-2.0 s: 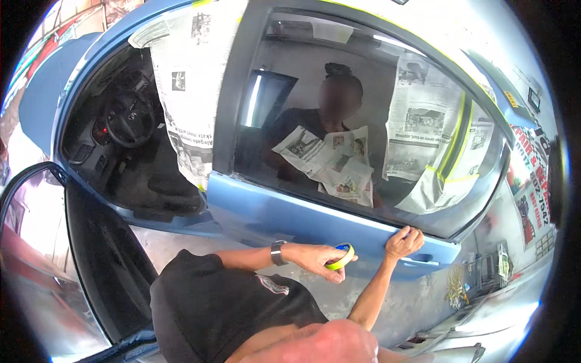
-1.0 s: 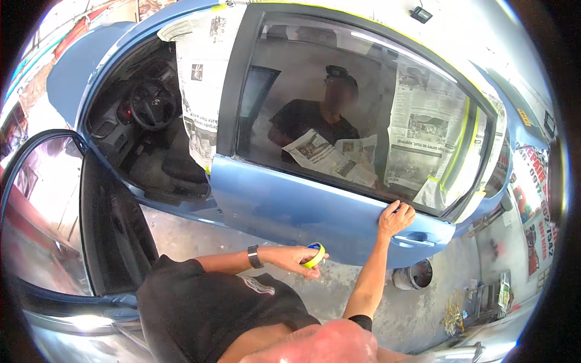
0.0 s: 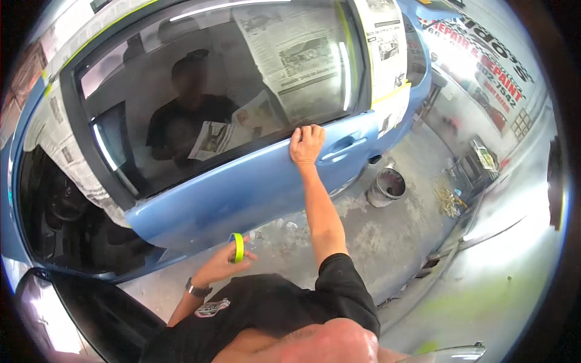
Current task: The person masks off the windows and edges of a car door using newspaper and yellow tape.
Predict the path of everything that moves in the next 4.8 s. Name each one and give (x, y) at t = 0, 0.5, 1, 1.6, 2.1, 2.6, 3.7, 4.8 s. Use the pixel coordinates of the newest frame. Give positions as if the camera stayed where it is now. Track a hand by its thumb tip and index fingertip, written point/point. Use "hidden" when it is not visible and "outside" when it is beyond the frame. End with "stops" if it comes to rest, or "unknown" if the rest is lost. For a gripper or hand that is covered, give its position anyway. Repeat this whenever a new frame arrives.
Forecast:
yellow masking tape roll with blue core: (236, 248) (241, 246) (248, 255) (252, 256) (252, 260) (242, 271) (209, 286) (208, 237)
blue rear car door: (241, 152) (239, 147) (235, 151) (238, 145) (223, 153) stops
left hand: (249, 265)/(248, 237) (253, 263)/(252, 235) (260, 271)/(260, 249) (258, 271)/(263, 251) (262, 273)/(262, 254) (253, 275)/(251, 261) (210, 294)/(201, 287) (200, 249)/(198, 249)
right hand: (297, 130)/(302, 132) (293, 124)/(298, 125) (296, 140)/(302, 130) (294, 153)/(300, 136) (285, 266)/(287, 263) (310, 271)/(313, 273) (221, 296)/(220, 293) (216, 253)/(213, 249)

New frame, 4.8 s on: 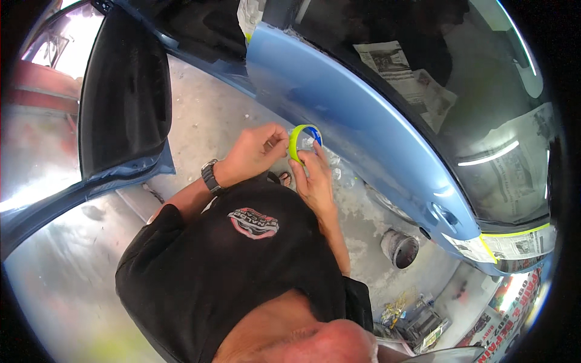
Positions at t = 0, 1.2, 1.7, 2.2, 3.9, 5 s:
yellow masking tape roll with blue core: (305, 143) (274, 76) (273, 77) (333, 64) hidden hidden
left hand: (286, 144)/(284, 141) (256, 74)/(261, 74) (259, 68)/(262, 72) (258, 33)/(261, 38) (268, 29)/(264, 33) (268, 51)/(278, 34)
right hand: (292, 162)/(296, 157) (259, 94)/(264, 75) (254, 93)/(254, 71) (311, 80)/(300, 57) (317, 58)/(306, 50) (318, 61)/(306, 50)

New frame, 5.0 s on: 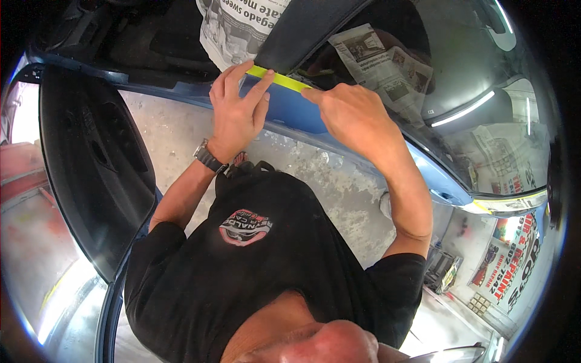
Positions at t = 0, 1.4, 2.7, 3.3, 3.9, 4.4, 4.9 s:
yellow masking tape roll with blue core: hidden (344, 106) (332, 159) (315, 169) (318, 175) (306, 172) (309, 169)
left hand: (264, 96)/(273, 74) (296, 114)/(304, 86) (281, 71)/(262, 26) (285, 61)/(241, 9) (242, 54)/(218, 9) (268, 67)/(274, 27) (244, 61)/(219, 23)
right hand: (330, 108)/(311, 92) (329, 117)/(317, 89) (312, 168)/(311, 155) (296, 178)/(295, 168) (299, 184)/(300, 173) (288, 185)/(289, 173) (289, 182)/(290, 169)

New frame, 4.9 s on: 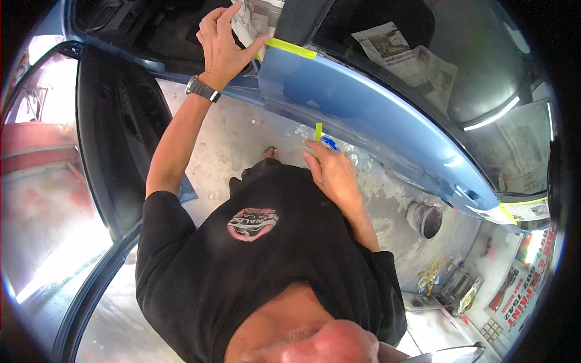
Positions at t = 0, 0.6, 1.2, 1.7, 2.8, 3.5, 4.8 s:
yellow masking tape roll with blue core: (328, 143) (317, 143) (318, 129) (329, 136) (398, 257) (446, 237) (461, 232)
left hand: (268, 40)/(244, 4) (299, 49)/(275, 2) (345, 12)/outside unknown
right hand: (308, 154)/(310, 143) (301, 156)/(303, 145) (301, 142)/(303, 131) (307, 144)/(313, 136) (393, 253)/(396, 249) (443, 239)/(448, 233) (454, 239)/(456, 232)

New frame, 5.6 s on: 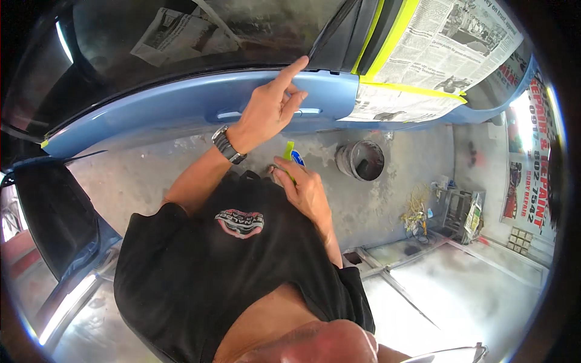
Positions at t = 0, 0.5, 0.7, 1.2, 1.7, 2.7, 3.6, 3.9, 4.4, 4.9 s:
yellow masking tape roll with blue core: (295, 158) (296, 153) (298, 153) (310, 151) (304, 151) (267, 143) (182, 97) stops
left hand: (302, 94)/(307, 65) (292, 79)/(300, 54) (293, 65)/(299, 21) (292, 66)/(313, 28) (292, 55)/(306, 36) (263, 148)/(269, 127) (178, 96)/(181, 78) (174, 94)/(180, 79) (178, 97)/(181, 80) (175, 93)/(181, 79)
right hand: (280, 174)/(279, 161) (281, 170)/(281, 157) (284, 168)/(282, 156) (296, 166)/(295, 154) (292, 166)/(290, 153) (288, 151)/(277, 136) (310, 94)/(315, 68) (312, 98)/(317, 70) (307, 96)/(318, 72) (304, 95)/(317, 70)

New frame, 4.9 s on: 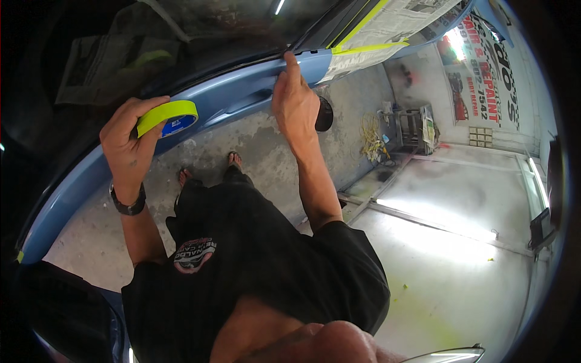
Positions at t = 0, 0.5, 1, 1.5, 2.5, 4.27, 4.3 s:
left hand: (157, 117)/(163, 98) (156, 116)/(163, 97) (158, 119)/(162, 99) (161, 119)/(162, 101) (170, 115)/(169, 99) (177, 122)/(174, 103) (176, 122)/(174, 103)
right hand: (284, 77)/(294, 51) (281, 78)/(294, 53) (279, 78)/(291, 56) (339, 6)/outside unknown

